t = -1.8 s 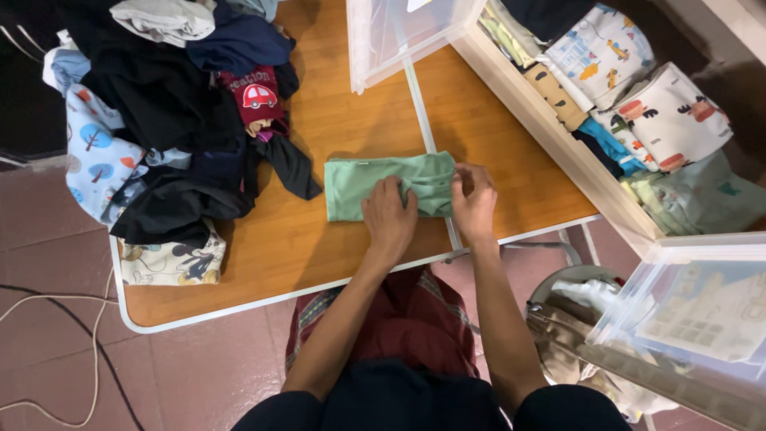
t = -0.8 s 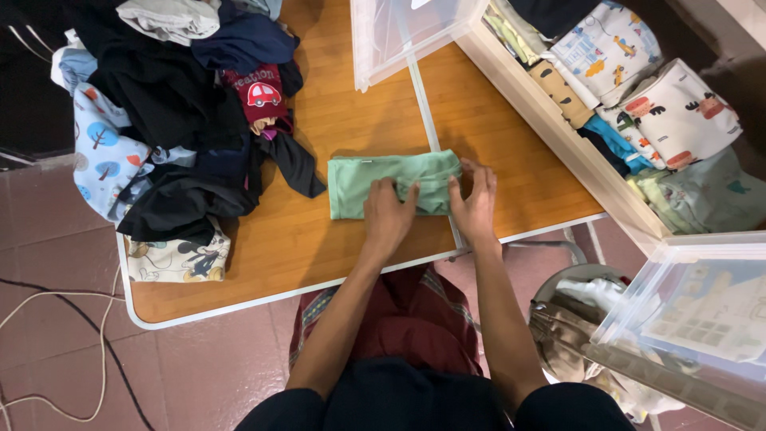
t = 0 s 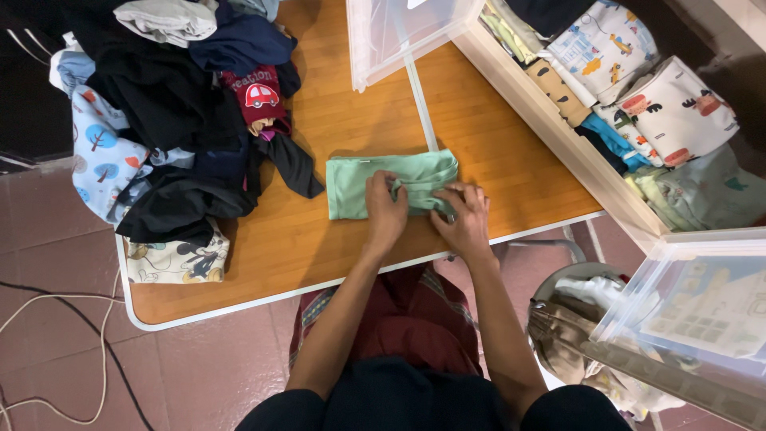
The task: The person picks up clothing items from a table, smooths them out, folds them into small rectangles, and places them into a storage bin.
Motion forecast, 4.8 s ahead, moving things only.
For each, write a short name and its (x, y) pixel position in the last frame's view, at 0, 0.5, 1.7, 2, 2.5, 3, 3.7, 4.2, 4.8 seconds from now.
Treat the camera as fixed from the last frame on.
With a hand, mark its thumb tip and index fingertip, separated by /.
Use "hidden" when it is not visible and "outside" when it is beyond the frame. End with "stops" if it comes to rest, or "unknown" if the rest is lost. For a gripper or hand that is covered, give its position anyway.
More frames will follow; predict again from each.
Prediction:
mint green garment: (393, 184) (389, 185) (419, 177) (411, 178) (388, 177) (387, 181) (381, 187) (379, 181) (379, 177)
left hand: (403, 185)/(394, 177) (425, 199)/(423, 171) (422, 221)/(422, 190) (428, 219)/(422, 192) (435, 234)/(431, 203) (433, 250)/(424, 218) (422, 257)/(414, 222) (391, 189)/(383, 163) (386, 189)/(376, 161)
right hand: (433, 213)/(437, 193) (452, 180)/(464, 170) (462, 161)/(478, 165) (440, 157)/(457, 154) (394, 166)/(411, 150) (370, 173)/(384, 157) (356, 186)/(365, 171) (407, 163)/(403, 149) (388, 181)/(392, 156)

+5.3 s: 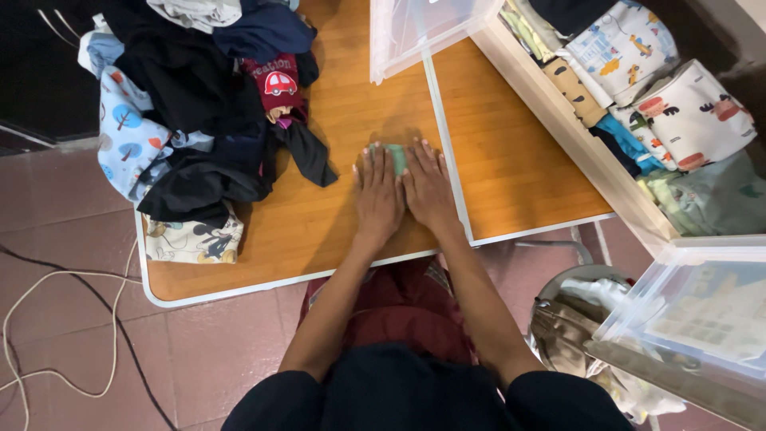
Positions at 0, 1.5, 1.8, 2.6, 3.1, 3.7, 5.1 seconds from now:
mint green garment: (396, 168) (399, 167) (397, 168) (398, 171) (406, 182) (429, 186) (615, 208)
left hand: (399, 178)/(386, 151) (396, 183)/(384, 153) (396, 184)/(383, 155) (395, 181)/(370, 152) (390, 183)/(375, 169) (413, 182)/(399, 162) (587, 197)/(608, 185)
right hand: (405, 172)/(408, 148) (396, 178)/(405, 155) (398, 180)/(407, 156) (404, 182)/(416, 157) (417, 188)/(433, 159) (444, 189)/(456, 163) (618, 227)/(627, 206)

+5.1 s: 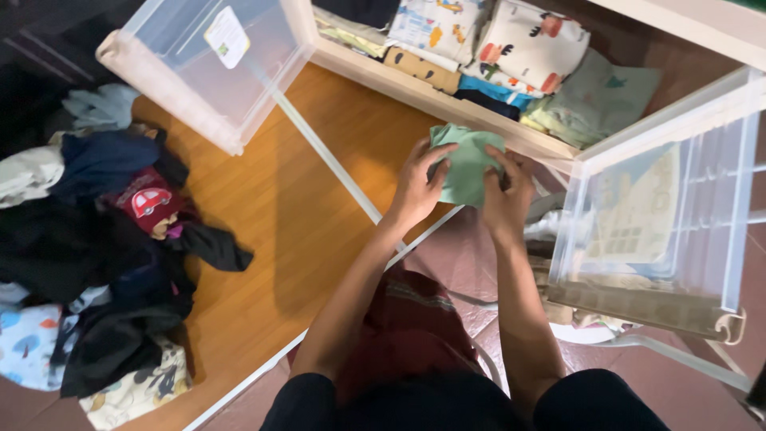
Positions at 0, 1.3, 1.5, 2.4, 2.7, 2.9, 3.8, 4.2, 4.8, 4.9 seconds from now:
mint green garment: (467, 164) (624, 74) (619, 78) (606, 78) (603, 81) (601, 83) (592, 91) stops
left hand: (447, 161)/(456, 143) (593, 87)/(628, 44) (591, 85)/(626, 47) (591, 83)/(622, 49) (597, 95)/(628, 51) (597, 97)/(624, 51) (524, 130)/(541, 90) (444, 175)/(440, 139) (385, 201)/(375, 173) (376, 207)/(366, 179)
right hand: (490, 172)/(486, 150) (608, 100)/(664, 58) (616, 83)/(668, 49) (625, 72)/(656, 49) (630, 62)/(639, 54) (630, 52)/(640, 43) (528, 101)/(544, 79) (441, 158)/(443, 139) (390, 203)/(389, 176) (382, 206)/(379, 178)

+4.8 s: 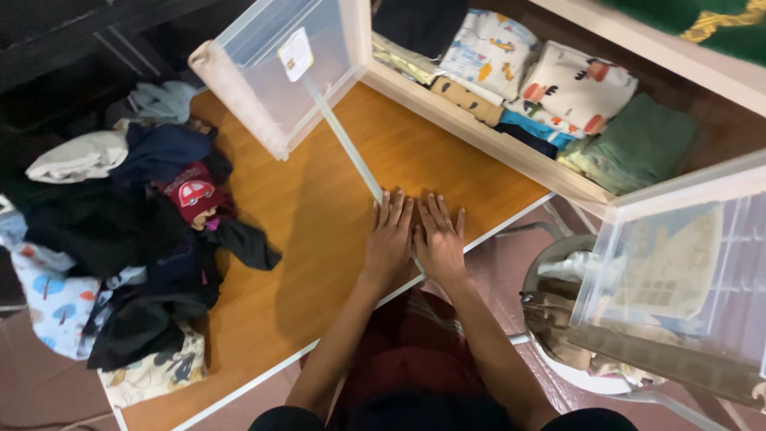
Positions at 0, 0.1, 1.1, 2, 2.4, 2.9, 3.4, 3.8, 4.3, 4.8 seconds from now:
off-white baby pants: (78, 157) (78, 157) (78, 157) (78, 157) (78, 157) (78, 157) (78, 157) (76, 151) (44, 147) (204, 234)
left hand: (413, 225)/(407, 197) (404, 230)/(398, 201) (307, 279)/(289, 258) (297, 285)/(278, 268) (260, 273)/(247, 262) (142, 213)/(126, 207) (81, 189)/(23, 162) (63, 173)/(37, 162) (36, 175)/(14, 170) (214, 273)/(199, 267)
right hand: (418, 228)/(421, 201) (409, 230)/(410, 202) (315, 278)/(301, 254) (307, 283)/(291, 264) (271, 265)/(260, 249) (164, 209)/(147, 193) (107, 166)/(80, 130) (103, 150)/(93, 140) (85, 135)/(70, 123) (244, 236)/(236, 228)

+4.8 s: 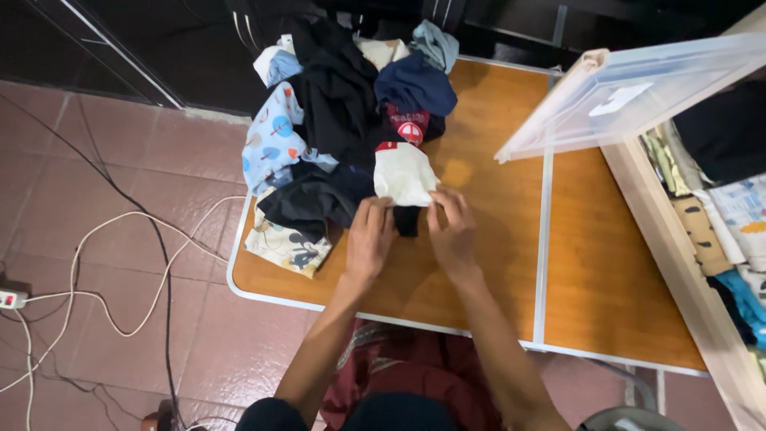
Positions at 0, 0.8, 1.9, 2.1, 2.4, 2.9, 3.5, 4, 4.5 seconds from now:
off-white baby pants: (405, 175) (462, 266) (467, 250) (463, 249) (453, 245) (464, 283) (513, 279) (473, 275) (475, 270)
left hand: (389, 212)/(386, 199) (423, 245)/(424, 232) (446, 255)/(437, 255) (449, 255)/(441, 250) (401, 229)/(404, 224) (460, 258)/(464, 258) (487, 288)/(477, 259) (462, 224)/(450, 215) (471, 248)/(474, 224)
right hand: (433, 202)/(435, 192) (512, 261)/(502, 259) (506, 270)/(533, 246) (462, 276)/(496, 252) (513, 277)/(520, 274) (489, 290)/(522, 260) (566, 286)/(571, 289) (527, 250)/(527, 248) (493, 259)/(507, 238)

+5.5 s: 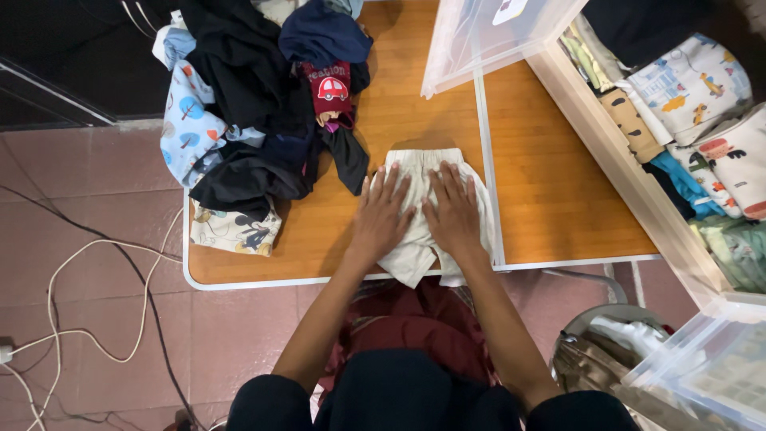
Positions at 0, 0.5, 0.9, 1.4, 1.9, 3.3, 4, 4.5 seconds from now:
off-white baby pants: (423, 213) (423, 214) (425, 209) (433, 194) (436, 191) (444, 194) stops
left hand: (415, 208)/(407, 176) (413, 205)/(408, 173) (417, 204)/(412, 170) (411, 202)/(397, 175) (389, 236)/(366, 203) (440, 166)/(435, 130) (444, 172)/(443, 138) (446, 175)/(443, 139)
right hand: (424, 200)/(432, 171) (422, 201)/(430, 172) (423, 199)/(433, 167) (433, 179)/(451, 150) (438, 173)/(455, 145) (456, 163)/(479, 135) (451, 172)/(467, 142) (455, 174)/(467, 145)

